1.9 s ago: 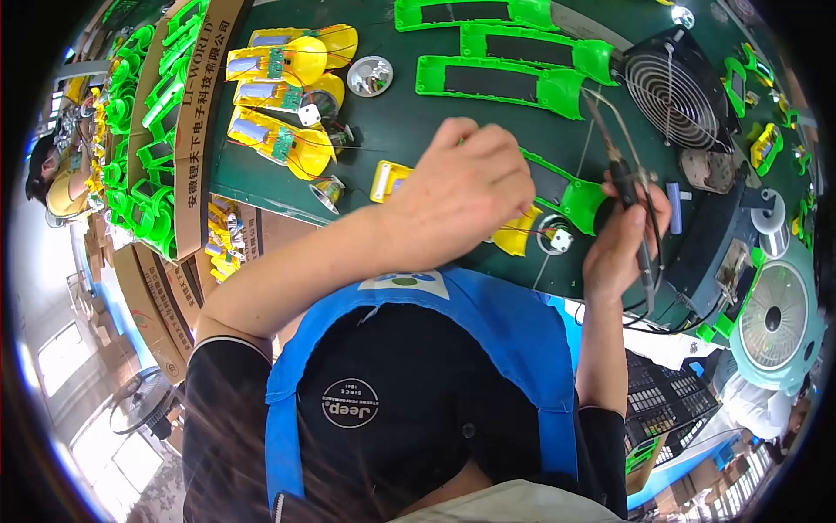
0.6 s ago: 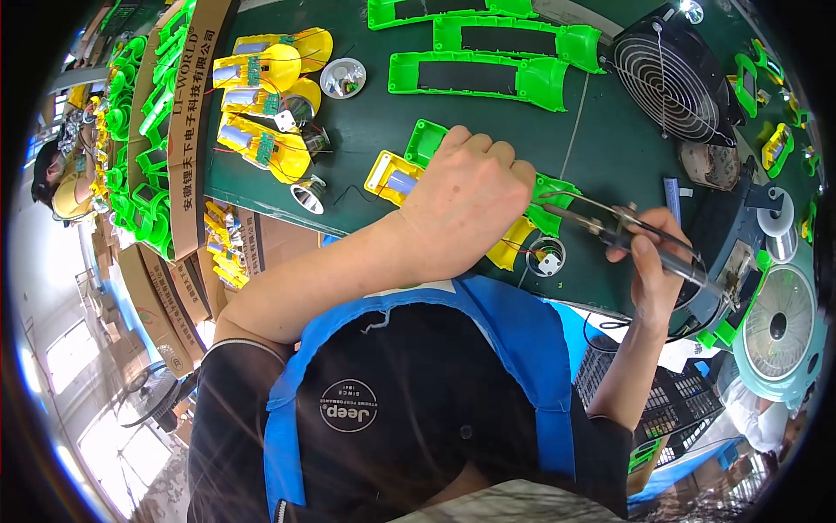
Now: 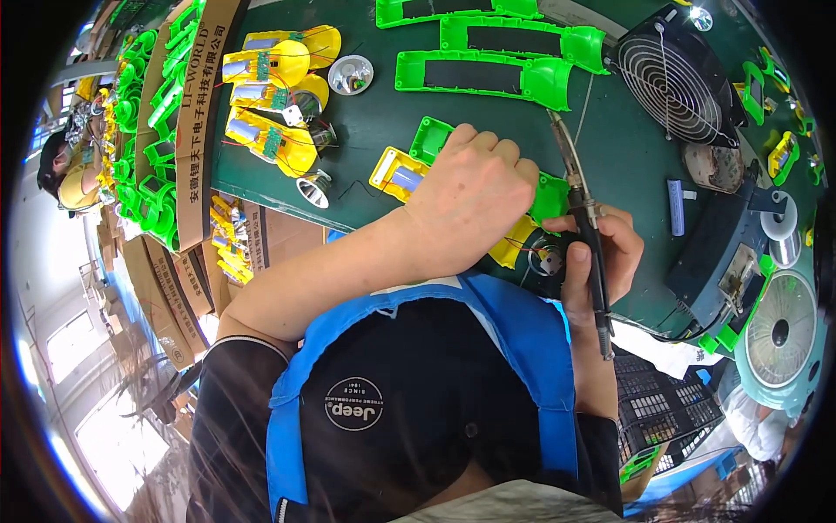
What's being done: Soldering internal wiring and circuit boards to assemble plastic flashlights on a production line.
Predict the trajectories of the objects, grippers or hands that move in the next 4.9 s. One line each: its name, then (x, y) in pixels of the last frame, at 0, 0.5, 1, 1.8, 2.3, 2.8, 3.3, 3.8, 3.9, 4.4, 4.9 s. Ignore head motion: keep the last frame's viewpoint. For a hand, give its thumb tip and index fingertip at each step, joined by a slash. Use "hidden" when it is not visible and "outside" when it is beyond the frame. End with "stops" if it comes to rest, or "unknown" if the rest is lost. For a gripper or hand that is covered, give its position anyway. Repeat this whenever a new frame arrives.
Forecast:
soldering iron with solder feeder: (587, 229) (621, 211) (624, 222) (611, 251) (598, 258) (590, 257) (589, 261) (613, 234) (623, 225) (610, 130) (626, 177)
green flashlight shell: (529, 187) (497, 167) (496, 166) (496, 166) (496, 166) (496, 166) (496, 166) (496, 166) (496, 166) (498, 200) outside
yellow flashlight body with circuit board: (452, 207) (452, 207) (452, 207) (452, 207) (452, 207) (452, 207) (452, 207) (452, 207) (452, 207) (452, 207) outside
green flashlight shell: (483, 77) (483, 77) (483, 77) (483, 77) (483, 77) (483, 77) (483, 77) (483, 77) (483, 77) (488, 81) (518, 135)
left hand: (498, 195)/(503, 185) (395, 170)/(384, 146) (353, 206)/(356, 197) (457, 238)/(455, 229) (461, 234)/(461, 232) (465, 228)/(459, 222) (466, 227)/(462, 223) (465, 228)/(462, 227) (463, 228)/(462, 225) (447, 178)/(469, 156) (404, 3)/outside
right hand: (562, 247)/(595, 218) (624, 241)/(639, 207) (625, 234)/(638, 209) (620, 253)/(616, 235) (603, 251)/(600, 238) (591, 252)/(591, 238) (588, 258)/(590, 241) (627, 246)/(627, 217) (629, 240)/(632, 209) (586, 127)/(612, 101) (609, 184)/(631, 165)

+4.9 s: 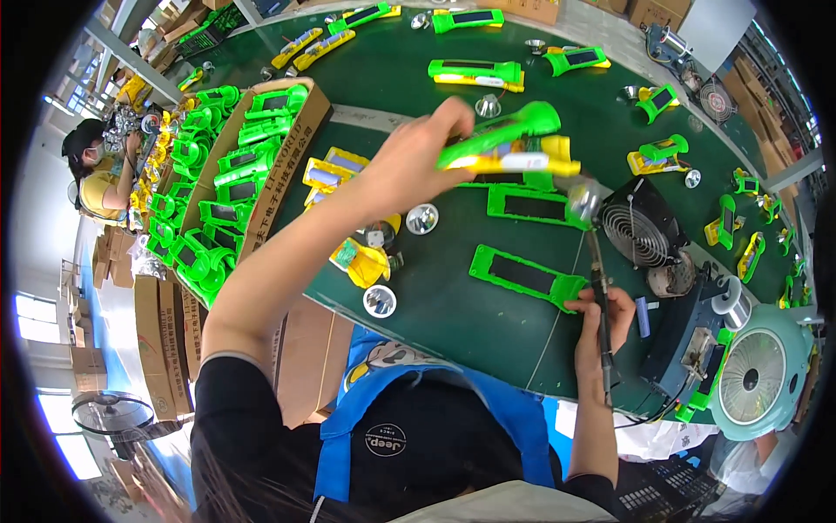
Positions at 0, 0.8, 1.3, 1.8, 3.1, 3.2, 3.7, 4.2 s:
soldering iron with solder feeder: (601, 298) (551, 278) (686, 329) (597, 344) (571, 344) (571, 340) (587, 333) (572, 339)
green flashlight shell: (499, 135) (588, 142) stops
yellow flashlight body with circuit board: (509, 160) (567, 143) stops
green flashlight shell: (526, 276) (512, 269) (524, 247) stops
yellow flashlight body with circuit board: (334, 178) (352, 190) (492, 309) (502, 293) stops
left hand: (467, 174)/(461, 131) (334, 189)/(349, 171) (462, 308)/(478, 284) (513, 304)/(526, 287) (496, 299)/(498, 292) unknown
right hand: (590, 304)/(605, 289) (538, 284)/(551, 266) (683, 360)/(693, 346) (614, 348)/(607, 341) (570, 343)/(578, 338) (581, 343)/(586, 337) (593, 335)/(598, 326) (579, 335)/(583, 330)

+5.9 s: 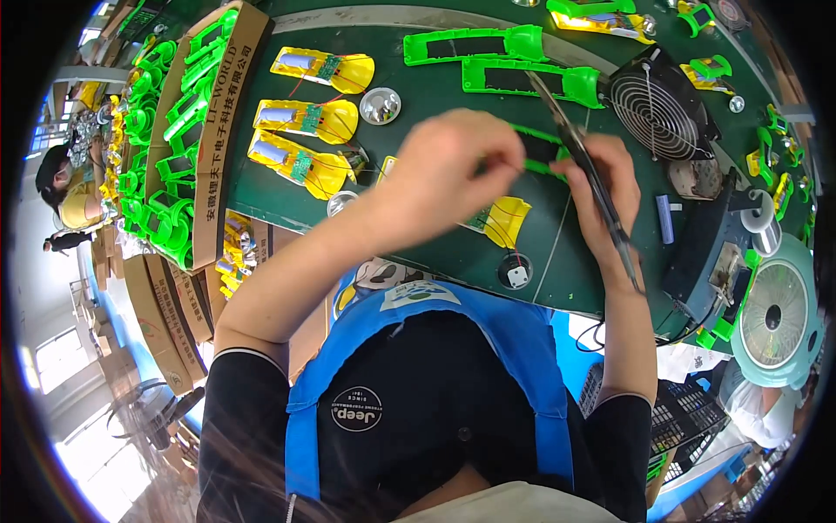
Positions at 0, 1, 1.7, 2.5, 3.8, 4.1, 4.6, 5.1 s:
soldering iron with solder feeder: (584, 163) (581, 206) (615, 214) (632, 199) (623, 226) (620, 228) (613, 217) (589, 225)
green flashlight shell: (538, 150) (519, 182) (529, 184) (539, 184) (537, 201) (536, 202) (540, 197) (537, 195)
left hand: (502, 169)/(507, 163) (477, 161)/(472, 160) (474, 158)/(470, 157) (482, 206)/(492, 199) (507, 196)/(513, 191) stops
right hand: (565, 167)/(583, 147) (585, 195)/(586, 191) (626, 213)/(619, 204) (643, 212)/(645, 188) (620, 218)/(618, 208) (618, 221)/(618, 208) (619, 235)/(628, 209) (573, 239)/(593, 209)

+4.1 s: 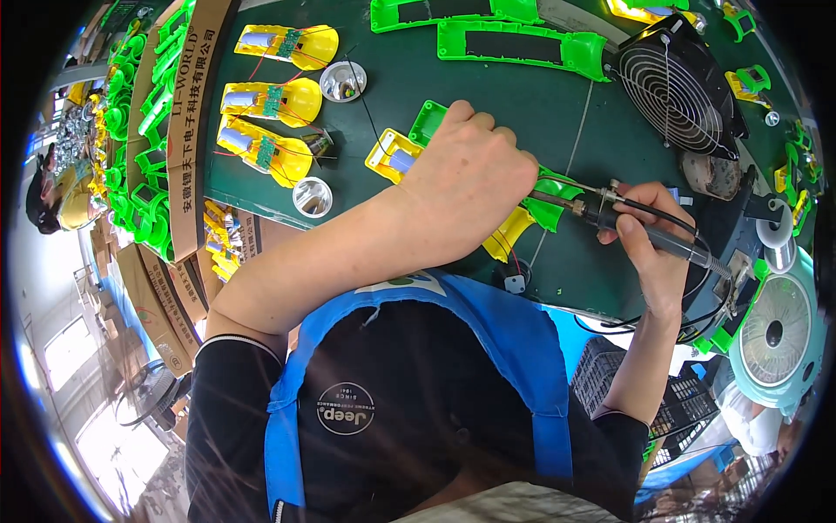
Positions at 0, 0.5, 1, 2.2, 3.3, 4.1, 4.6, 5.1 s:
soldering iron with solder feeder: (620, 225) (613, 215) (582, 222) (634, 218) (590, 251) (617, 246) (628, 242) (590, 256)
green flashlight shell: (525, 187) (528, 183) (525, 180) (501, 153) stops
left hand: (489, 180)/(496, 174) (490, 179)/(495, 172) (494, 179)/(498, 173) (406, 162)/(425, 147) (464, 211)/(461, 213) stops
right hand: (619, 218)/(620, 201) (616, 239)/(631, 206) (563, 236)/(589, 203) (653, 244)/(645, 210) (593, 245)/(594, 232) (628, 247)/(626, 222) (647, 251)/(644, 222) (591, 253)/(597, 235)

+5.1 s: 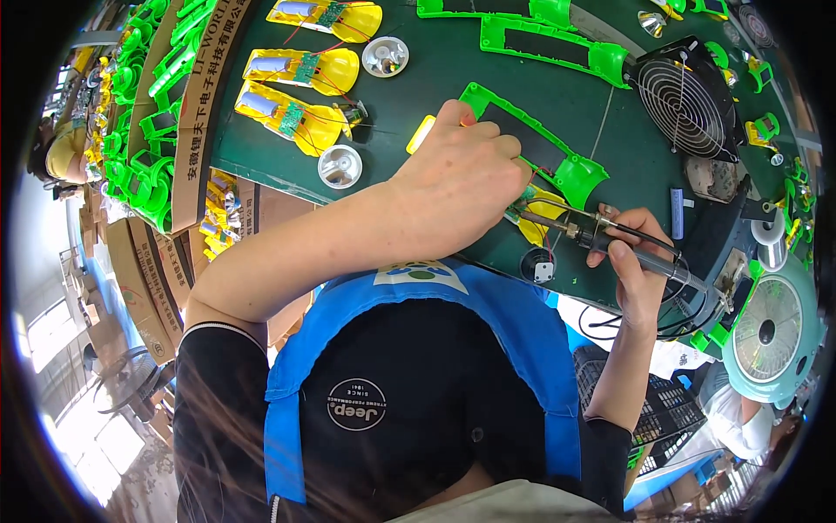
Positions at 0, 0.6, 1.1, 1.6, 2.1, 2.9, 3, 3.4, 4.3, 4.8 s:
soldering iron with solder feeder: (607, 245) (637, 233) (646, 247) (675, 179) (625, 143) (619, 150) (596, 135) (576, 118) (619, 240) (615, 247)
green flashlight shell: (532, 141) (532, 141) (532, 141) (540, 153) (490, 96) (690, 14) stops
yellow flashlight body with circuit board: (504, 195) (504, 195) (504, 195) (504, 195) (482, 136) (679, 16) stops
green flashlight shell: (553, 48) (553, 48) (553, 48) (553, 48) (552, 77) (565, 92) (544, 90) (528, 81) (542, 90) (542, 90)
yellow flashlight body with circuit board: hidden hidden hidden hidden outside outside outside (406, 84) (533, 179) (527, 180)
left hand: (497, 190)/(493, 193) (493, 187)/(491, 192) (494, 188)/(492, 192) (503, 133)/(508, 114) (425, 130)/(431, 71) outside outside (384, 102)/(420, 38) (515, 182)/(519, 171) (504, 187)/(513, 180)
right hand: (610, 240)/(612, 227) (652, 239)/(644, 218) (660, 259)/(655, 231) (672, 197)/(683, 178) (602, 120)/(625, 106) (577, 154)/(609, 134) (563, 142)/(590, 117) (555, 119)/(581, 99) (635, 246)/(633, 232) (622, 243)/(624, 234)

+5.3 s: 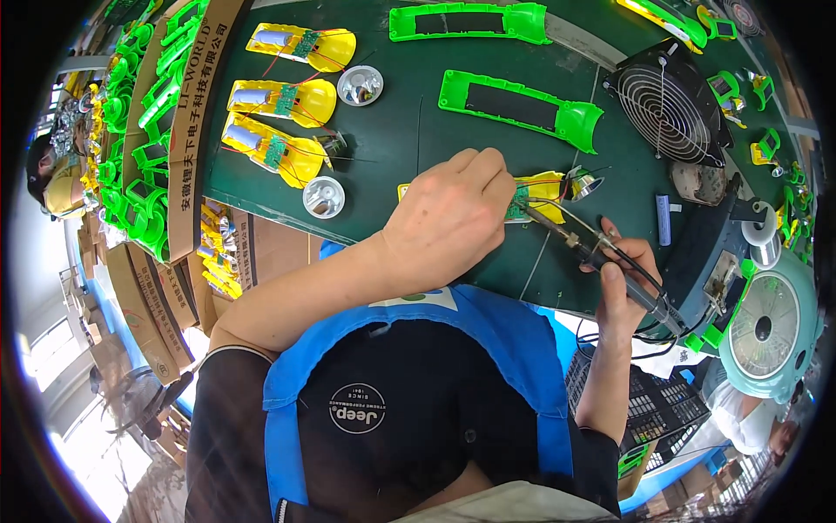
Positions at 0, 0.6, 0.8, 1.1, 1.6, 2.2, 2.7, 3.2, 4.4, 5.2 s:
soldering iron with solder feeder: (598, 261) (626, 216) (637, 168) (587, 91) (590, 181) (621, 217) (593, 212) (604, 222) (622, 173) (630, 229)
green flashlight shell: (519, 107) (519, 107) (519, 107) (513, 105) (523, 151) (532, 182) (530, 183) (530, 183) (540, 181) (530, 195)
yellow flashlight body with circuit board: (506, 200) (506, 200) (506, 200) (506, 200) (428, 194) (449, 209) stops
left hand: (485, 210)/(492, 201) (488, 212)/(493, 201) (489, 212)/(494, 200) (484, 213)/(491, 198) (525, 224)/(533, 212) (486, 148)/(482, 143) (482, 151)/(485, 150) (479, 150)/(482, 150) (492, 226)/(508, 218) (503, 183)/(508, 181)
right hand: (606, 262)/(610, 248) (632, 231)/(643, 210) (635, 176)/(648, 154) (568, 92)/(581, 72) (559, 189)/(592, 165) (623, 212)/(626, 203) (596, 200)/(595, 196) (609, 211)/(609, 204) (632, 183)/(633, 166) (635, 220)/(628, 213)

